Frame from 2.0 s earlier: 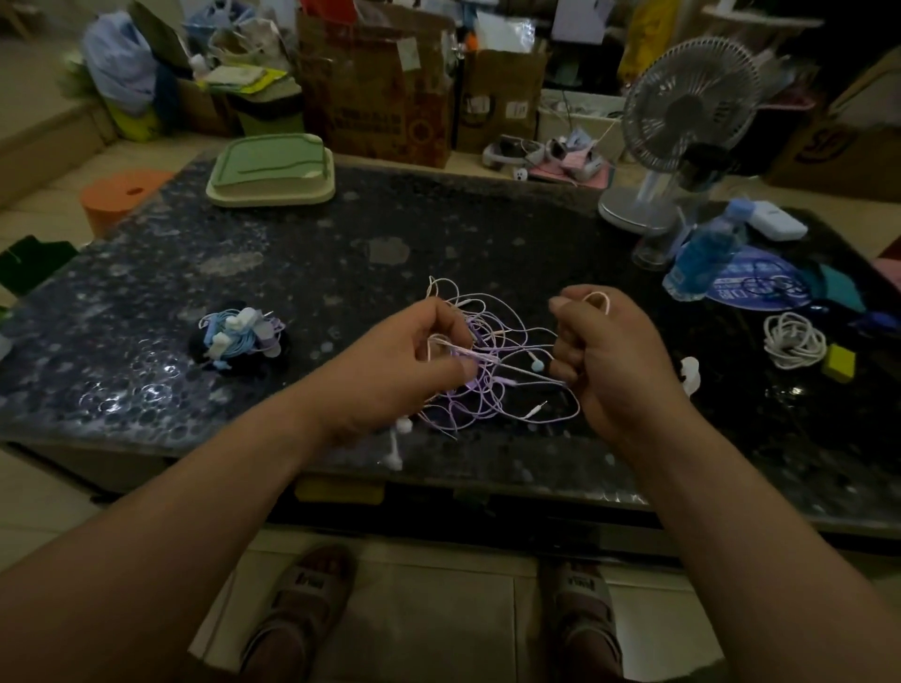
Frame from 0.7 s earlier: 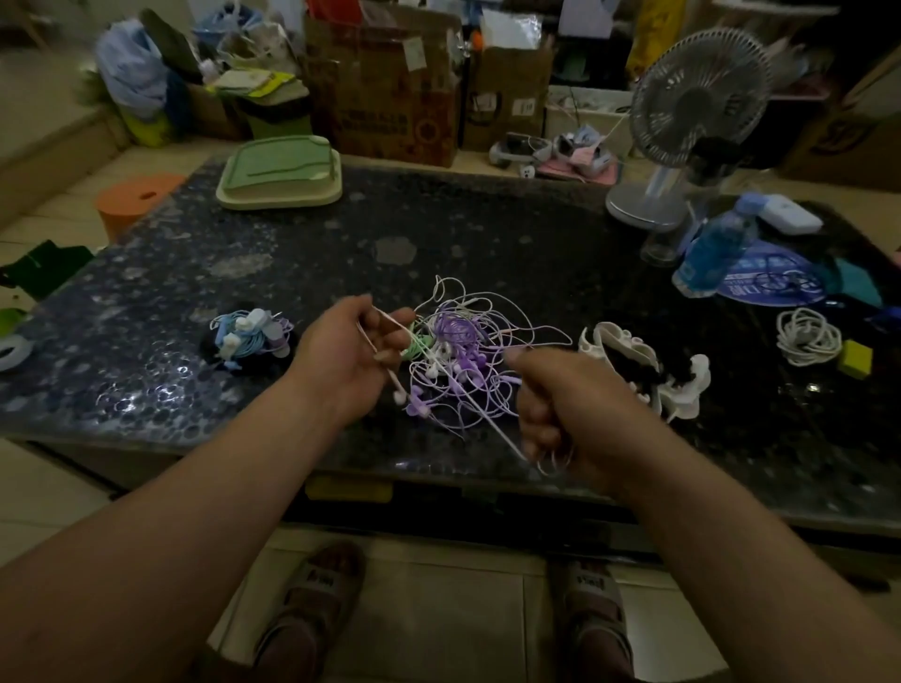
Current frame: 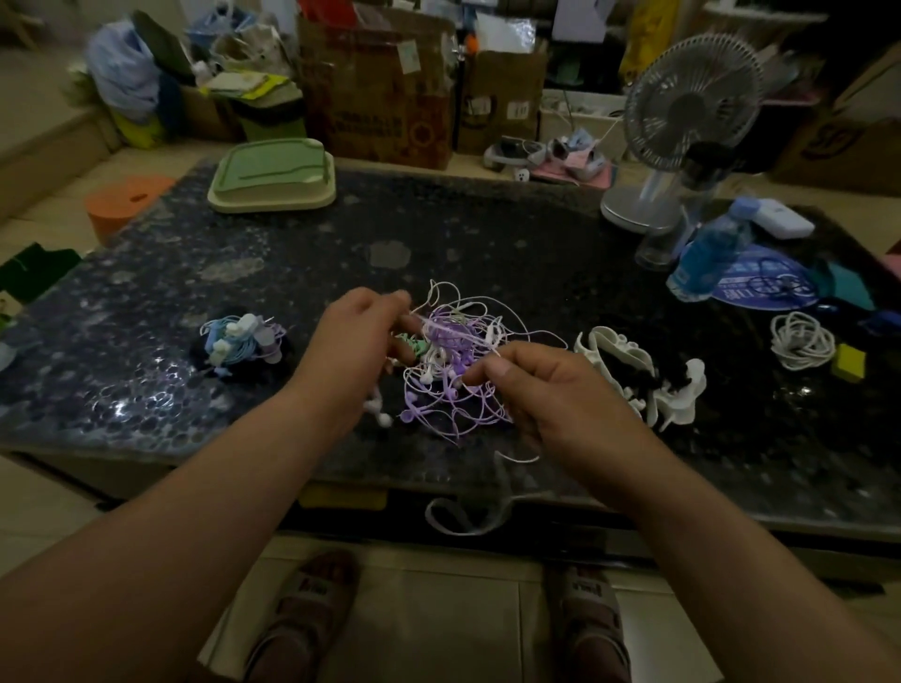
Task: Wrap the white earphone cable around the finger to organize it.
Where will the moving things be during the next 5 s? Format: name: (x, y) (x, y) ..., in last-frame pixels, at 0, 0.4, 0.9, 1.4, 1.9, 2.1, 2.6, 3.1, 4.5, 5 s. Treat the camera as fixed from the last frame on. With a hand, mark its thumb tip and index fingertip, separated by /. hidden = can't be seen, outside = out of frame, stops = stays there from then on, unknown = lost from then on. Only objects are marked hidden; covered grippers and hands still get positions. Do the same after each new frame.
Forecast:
white earphone cable: (458, 342) (486, 344) (485, 360) (482, 369) (465, 371) (485, 375) (504, 371) (492, 381) (497, 355) (498, 392)
left hand: (402, 292)/(409, 314) (487, 363)/(482, 361) (464, 362)/(460, 385) (478, 385)/(480, 394) (407, 335)/(405, 324) (476, 368)/(513, 333) (488, 358)/(490, 380) (485, 385)/(461, 395) (465, 364)/(462, 391) (470, 401)/(480, 420)
right hand: (493, 363)/(469, 385) (489, 360)/(474, 386) (485, 376)/(501, 405) (483, 381)/(504, 410) (480, 387)/(493, 412) (485, 382)/(490, 422) (516, 359)/(510, 385) (503, 367)/(496, 417) (520, 330)/(515, 369) (507, 371)/(518, 397)

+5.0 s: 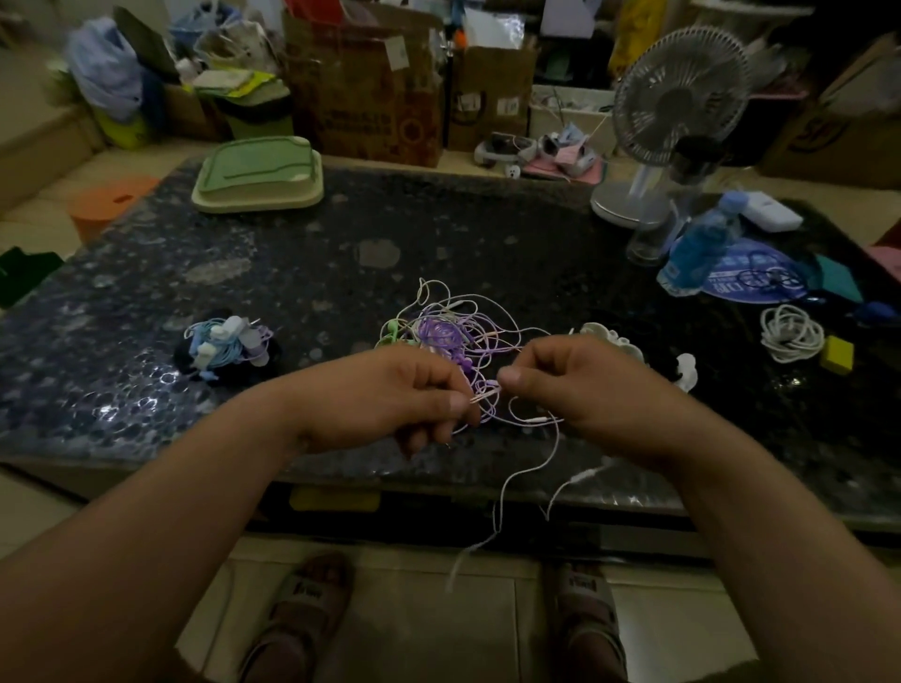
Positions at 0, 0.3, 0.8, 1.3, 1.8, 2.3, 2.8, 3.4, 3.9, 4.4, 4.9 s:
white earphone cable: (489, 393) (499, 379) (514, 375) (462, 340) (459, 332) (496, 406) (500, 400) (456, 345) (500, 415) (458, 329) (480, 373)
left hand: (461, 403)/(471, 422) (489, 404)/(521, 404) (503, 398)/(539, 391) (457, 341)/(477, 300) (460, 340)/(463, 280) (479, 422)/(515, 413) (492, 408)/(528, 373) (452, 350)/(474, 304) (490, 431)/(522, 405) (458, 337)/(482, 292) (478, 388)/(507, 346)
right hand: (498, 372)/(509, 398) (525, 332)/(525, 356) (528, 323)/(529, 349) (482, 376)/(470, 393) (475, 387)/(473, 415) (512, 358)/(520, 367) (514, 361)/(521, 372) (475, 396)/(478, 423) (513, 374)/(513, 378) (487, 365)/(471, 391) (481, 405)/(490, 423)

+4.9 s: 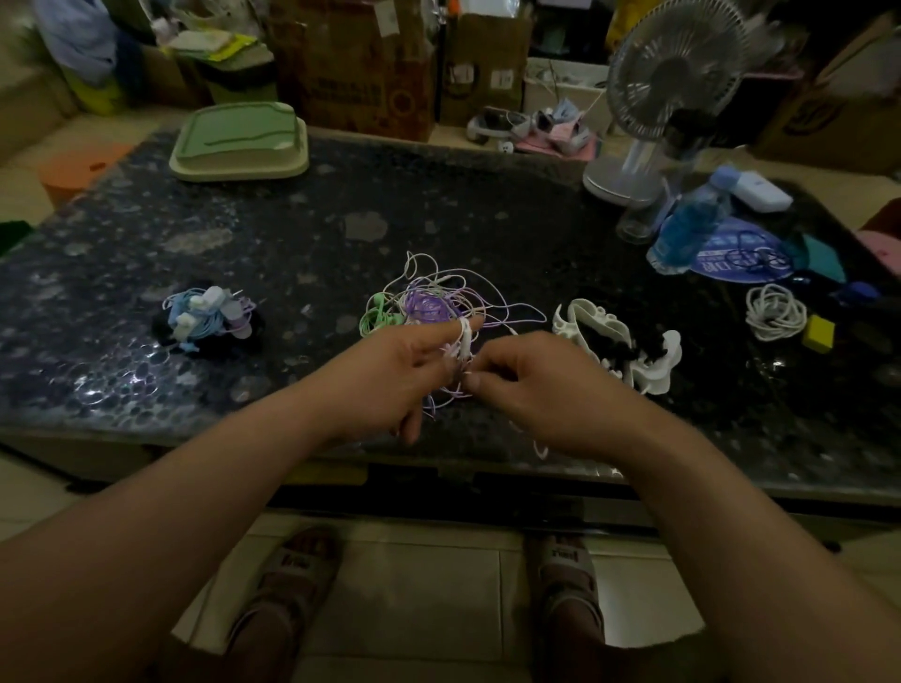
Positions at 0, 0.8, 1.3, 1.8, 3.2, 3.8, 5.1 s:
white earphone cable: (463, 344) (471, 317) (477, 311) (441, 296) (400, 290) (447, 344) (498, 390)
left hand: (460, 359)/(490, 318) (471, 314)/(506, 285) (470, 319)/(502, 279) (455, 325)/(461, 265) (403, 299)/(416, 266) (440, 361)/(471, 361) (489, 406)/(513, 415)
right hand: (464, 376)/(472, 395) (466, 342)/(453, 364) (457, 349)/(441, 378) (426, 376)/(422, 390) (430, 369)/(440, 392) (454, 361)/(456, 376) (489, 348)/(502, 359)

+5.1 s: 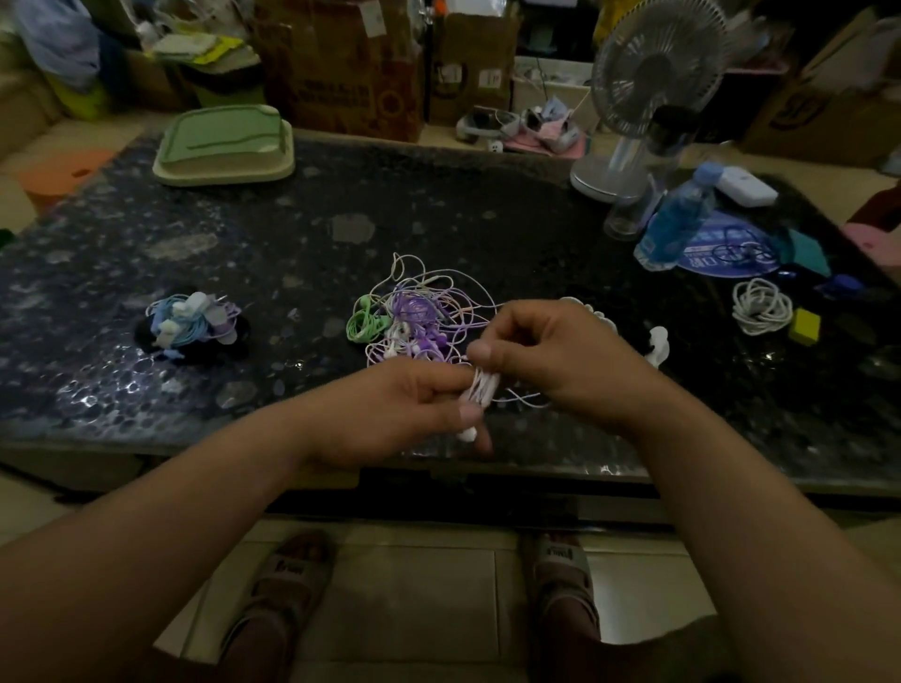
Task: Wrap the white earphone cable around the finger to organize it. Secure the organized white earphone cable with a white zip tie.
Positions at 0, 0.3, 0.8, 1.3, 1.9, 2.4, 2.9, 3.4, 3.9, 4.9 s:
white earphone cable: (481, 391) (421, 291) (449, 354) (440, 310) (452, 323) (447, 314) (469, 335) (483, 311) (534, 312) (511, 279)
white wing-shaped cable tie clip: (657, 346) (657, 346) (657, 346) (657, 346) (657, 346) (657, 346) (657, 346) (649, 356) (663, 364) (557, 333)
left hand: (473, 408)/(497, 416) (425, 301)/(446, 264) (445, 369)/(474, 361) (442, 321)/(483, 288) (449, 336)/(466, 304) (447, 323)/(467, 326) (460, 319)/(464, 346) (476, 294)/(479, 315) (525, 294)/(530, 314) (502, 269)/(512, 297)
right hand: (472, 349)/(486, 359) (441, 351)/(429, 374) (463, 351)/(473, 359) (434, 336)/(413, 339) (447, 368)/(443, 355) (469, 316)/(439, 322) (471, 332)/(465, 341) (662, 336)/(682, 360) (660, 350)/(669, 368) (531, 309)/(519, 315)

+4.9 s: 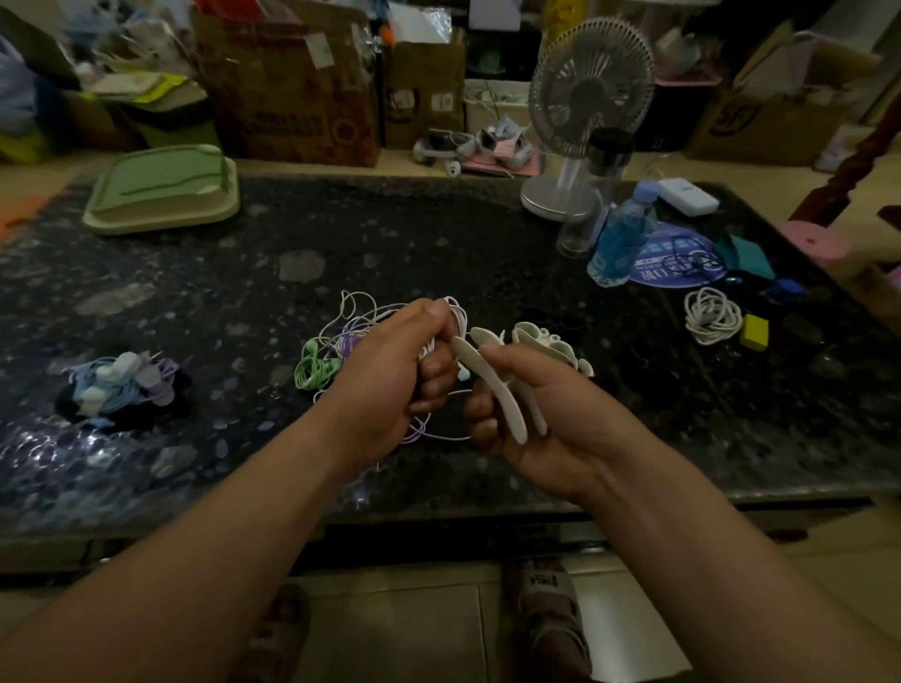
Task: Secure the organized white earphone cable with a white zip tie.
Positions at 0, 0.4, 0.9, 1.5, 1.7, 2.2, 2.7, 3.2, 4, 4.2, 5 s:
white earphone cable: (450, 321) (449, 320) (460, 327) (489, 362) (465, 350) (452, 358) (458, 361) (436, 375) (431, 369) (415, 352) (411, 360)
white wing-shaped cable tie clip: (493, 383) (493, 380) (500, 379) (502, 401) (447, 385) (467, 389) (488, 373) (468, 365) (474, 368) (455, 353) (410, 351)
left hand: (441, 310)/(452, 340) (441, 312)/(448, 337) (448, 318)/(444, 354) (477, 358)/(486, 397) (447, 338)/(448, 385) (450, 391)/(472, 397) (462, 373)/(482, 400) (436, 382)/(474, 386) (447, 378)/(454, 382) (431, 349)/(453, 343) (399, 331)/(417, 350)
right hand: (474, 351)/(459, 360) (472, 347)/(458, 353) (476, 342)/(457, 355) (474, 333)/(447, 337) (472, 349)/(455, 356) (482, 379)/(451, 313) (454, 360)/(456, 361) (454, 360)/(451, 367) (444, 363)/(458, 372) (432, 341)/(448, 345) (443, 348)/(412, 322)

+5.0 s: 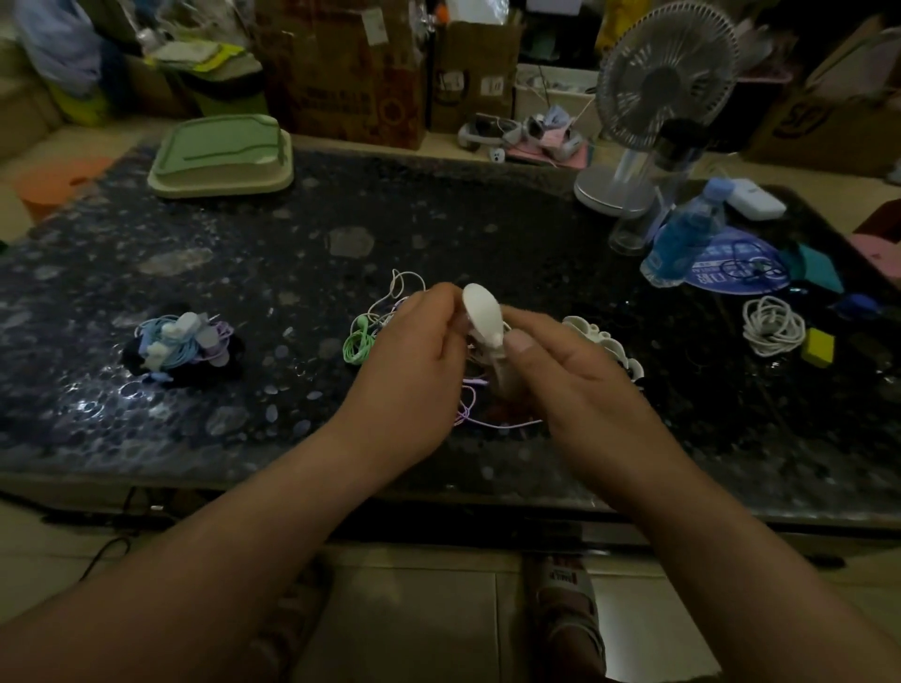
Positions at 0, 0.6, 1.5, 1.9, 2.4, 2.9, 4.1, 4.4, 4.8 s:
white earphone cable: (476, 342) (482, 331) (479, 314) (489, 309) (482, 323) (498, 344) (403, 350) (254, 341) (216, 328)
white wing-shaped cable tie clip: (490, 331) (512, 328) (466, 316) (483, 315) (468, 316) (495, 348) (398, 344) (247, 334) (214, 329)
left hand: (466, 312)/(481, 332) (490, 323)/(499, 323) (454, 300)/(471, 331) (464, 307)/(493, 314) (469, 324)/(483, 313) (487, 343)/(503, 333) (397, 332)/(415, 342) (246, 323)/(288, 332) (164, 356)/(186, 351)
right hand: (512, 332)/(481, 304) (518, 324)/(486, 320) (503, 335)/(489, 339) (490, 347)/(475, 344) (482, 360)/(486, 359) (514, 345)/(512, 348) (431, 356)/(434, 358) (293, 353)/(296, 349) (260, 348)/(243, 350)

